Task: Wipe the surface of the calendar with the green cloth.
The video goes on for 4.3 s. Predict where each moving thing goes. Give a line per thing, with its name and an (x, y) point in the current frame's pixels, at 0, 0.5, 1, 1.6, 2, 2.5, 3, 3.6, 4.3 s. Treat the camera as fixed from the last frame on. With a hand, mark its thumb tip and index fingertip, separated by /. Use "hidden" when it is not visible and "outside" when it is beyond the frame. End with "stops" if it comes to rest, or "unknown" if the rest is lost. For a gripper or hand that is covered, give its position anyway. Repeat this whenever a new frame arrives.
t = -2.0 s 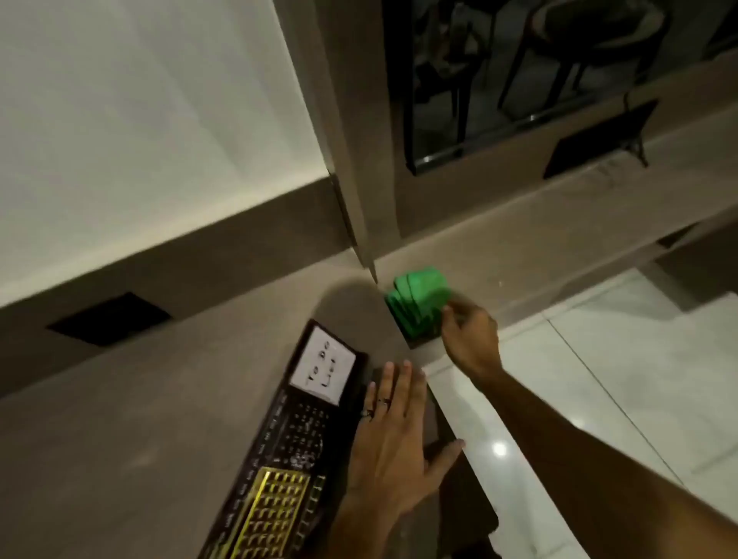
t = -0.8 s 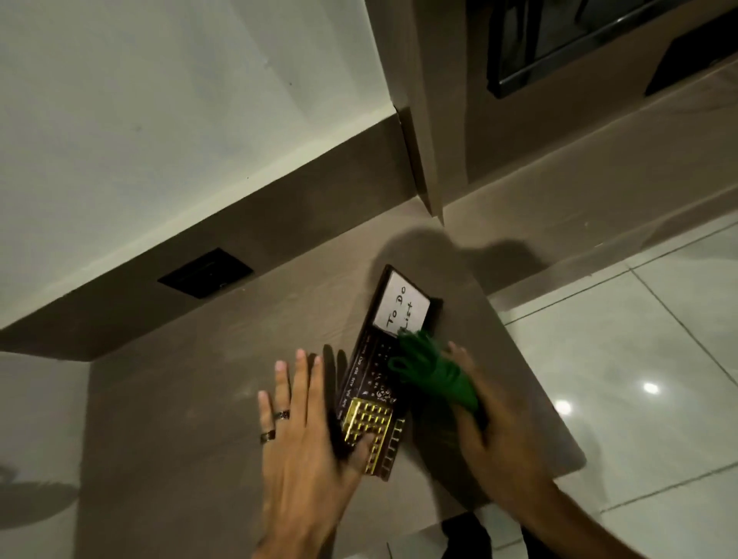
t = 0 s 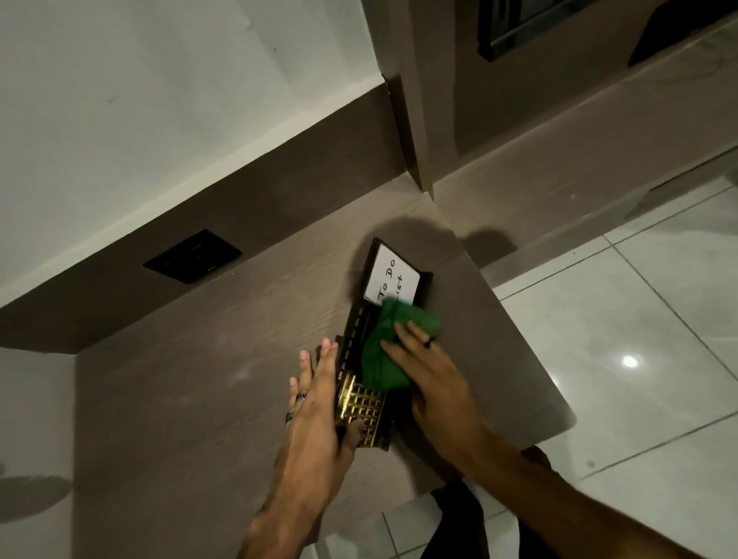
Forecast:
green cloth: (398, 343) (370, 375) (399, 336) (362, 308) (371, 376) (369, 365) (422, 305) (401, 426) (420, 357)
dark desk calendar with to-do note: (376, 346) (377, 337) (375, 345) (375, 360) (382, 324) (388, 314) (379, 344) stops
left hand: (361, 411)/(322, 339) (358, 421)/(323, 339) (358, 419)/(325, 341) (364, 409)/(326, 340) (373, 394)/(347, 337) (368, 401)/(348, 342) (367, 404)/(328, 333) (369, 406)/(333, 335) (367, 408)/(335, 336)
right hand: (417, 389)/(387, 338) (394, 415)/(358, 366) (427, 381)/(392, 333) (400, 342)/(356, 316) (398, 419)/(357, 375) (377, 398)/(349, 380) (456, 341)/(415, 310) (413, 421)/(380, 398) (427, 359)/(396, 342)

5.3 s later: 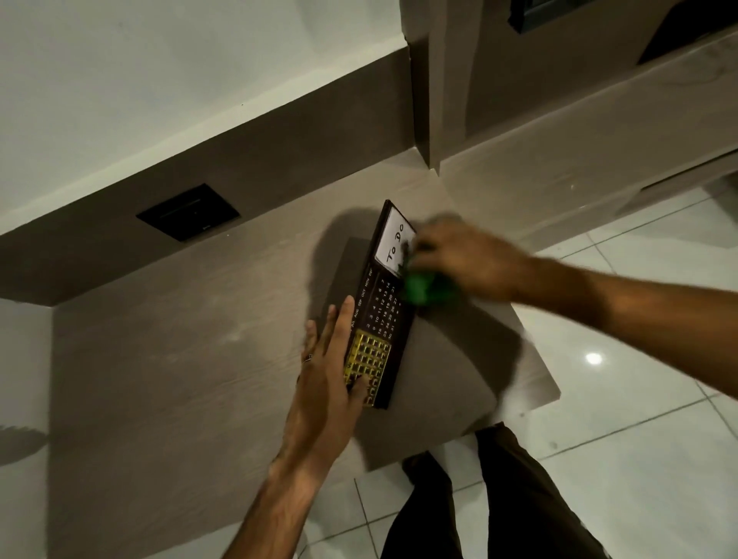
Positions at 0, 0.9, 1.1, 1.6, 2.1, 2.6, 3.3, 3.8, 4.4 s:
green cloth: (427, 285) (410, 333) (416, 287) (417, 321) (402, 435) (429, 231) (431, 250) (400, 382) (382, 322)
left hand: (368, 368)/(341, 294) (365, 370)/(347, 293) (368, 366)/(346, 290) (371, 369)/(349, 291) (373, 372)/(348, 295) (374, 370)/(346, 292) (375, 373)/(346, 297) (378, 359)/(330, 295) (371, 389)/(351, 315)
right hand: (423, 278)/(410, 260) (433, 333)/(400, 321) (433, 277)/(403, 268) (434, 317)/(405, 314) (413, 419)/(385, 412) (443, 230)/(426, 213) (442, 265)/(418, 244) (425, 374)/(393, 344) (419, 356)/(377, 325)

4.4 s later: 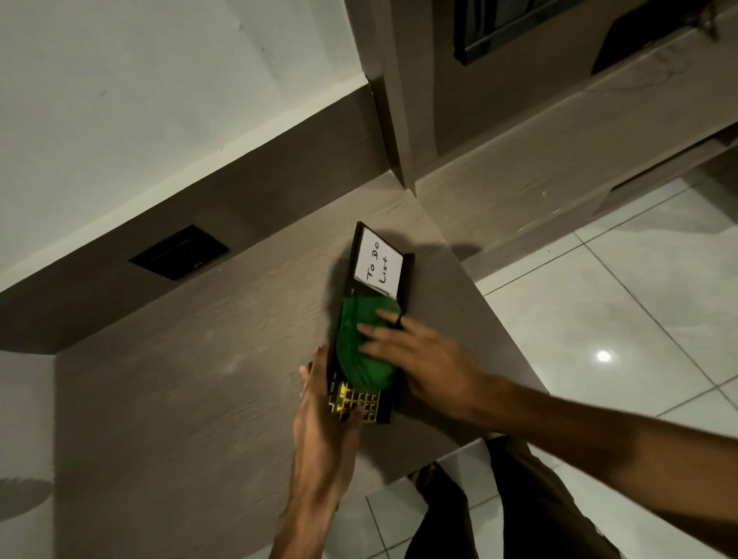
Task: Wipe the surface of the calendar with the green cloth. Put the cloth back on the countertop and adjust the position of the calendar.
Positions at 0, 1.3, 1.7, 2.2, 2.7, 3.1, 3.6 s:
green cloth: (367, 341) (475, 235) (506, 222) (456, 210) (461, 213) stops
dark desk calendar with to-do note: (369, 325) (371, 325) (368, 330) (368, 330) (368, 330) (362, 329) (296, 326)
left hand: (362, 409)/(334, 338) (373, 394)/(299, 333) (510, 336)/(476, 286) (503, 341)/(467, 291) (490, 336)/(461, 299) (396, 377)/(374, 320) (290, 374)/(255, 316)
right hand: (408, 371)/(363, 345) (483, 241)/(483, 220) (510, 221)/(510, 213) (476, 244)/(454, 226) (438, 261)/(413, 215) (414, 304)/(387, 245) (362, 324)/(360, 284)

